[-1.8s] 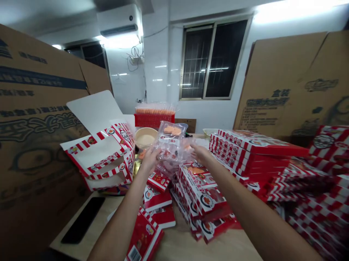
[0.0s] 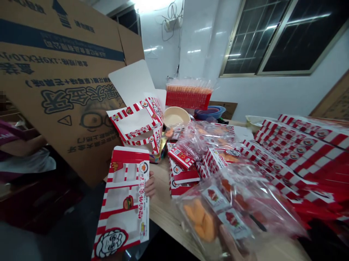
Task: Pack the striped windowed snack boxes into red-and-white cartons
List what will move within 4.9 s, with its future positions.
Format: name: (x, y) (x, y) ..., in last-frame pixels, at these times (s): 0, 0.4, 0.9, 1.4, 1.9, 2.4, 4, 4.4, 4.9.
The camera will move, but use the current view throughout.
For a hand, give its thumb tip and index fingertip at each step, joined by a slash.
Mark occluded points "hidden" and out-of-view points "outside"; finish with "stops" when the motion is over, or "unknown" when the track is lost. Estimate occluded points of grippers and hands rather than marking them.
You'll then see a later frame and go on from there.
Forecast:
red-and-white windowed snack box: hidden hidden (167, 221) (188, 249) (198, 256) (180, 247) hidden (139, 187) (139, 187)
red-and-white windowed snack box: (181, 157) (181, 157) (181, 157) (181, 157) (181, 157) (181, 157) (181, 157) (180, 154) (175, 172)
clear bagged snack tray: hidden (181, 208) (311, 203) (217, 195) (211, 200) hidden hidden hidden hidden

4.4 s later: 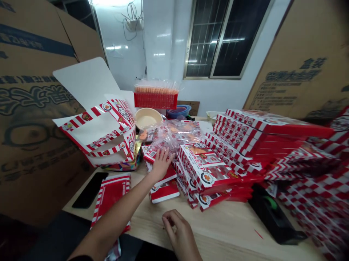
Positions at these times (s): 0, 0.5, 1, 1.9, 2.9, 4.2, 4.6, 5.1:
red-and-white windowed snack box: (155, 156) (153, 176) (150, 183) (147, 180) (163, 227) outside outside (124, 233)
clear bagged snack tray: hidden hidden (162, 149) (237, 160) (246, 171) (208, 215) hidden hidden
left hand: (165, 164)/(172, 154) (155, 196)/(165, 190) (159, 205)/(157, 185) (155, 192)/(157, 176) (124, 246)/(133, 211) outside outside/(161, 238) (109, 190)/(111, 194)
right hand: (166, 218)/(163, 224) (174, 184)/(173, 172) (168, 155)/(164, 154) (221, 168)/(227, 165) (250, 174)/(242, 174) (232, 188)/(238, 163) outside (175, 204)/(169, 193)

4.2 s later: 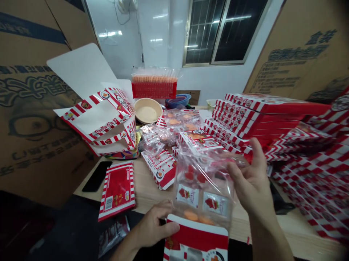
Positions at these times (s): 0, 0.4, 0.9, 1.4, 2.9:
red-and-white windowed snack box: (196, 244) (188, 236) (132, 210) (124, 184) (122, 181)
left hand: (180, 227)/(184, 227) (164, 230)/(163, 211) (114, 175)/(116, 178) (126, 157)/(124, 149) (152, 151)/(152, 152)
right hand: (226, 164)/(233, 142) (193, 225)/(198, 235) (176, 184)/(169, 176) (172, 181)/(166, 177) (198, 211)/(199, 208)

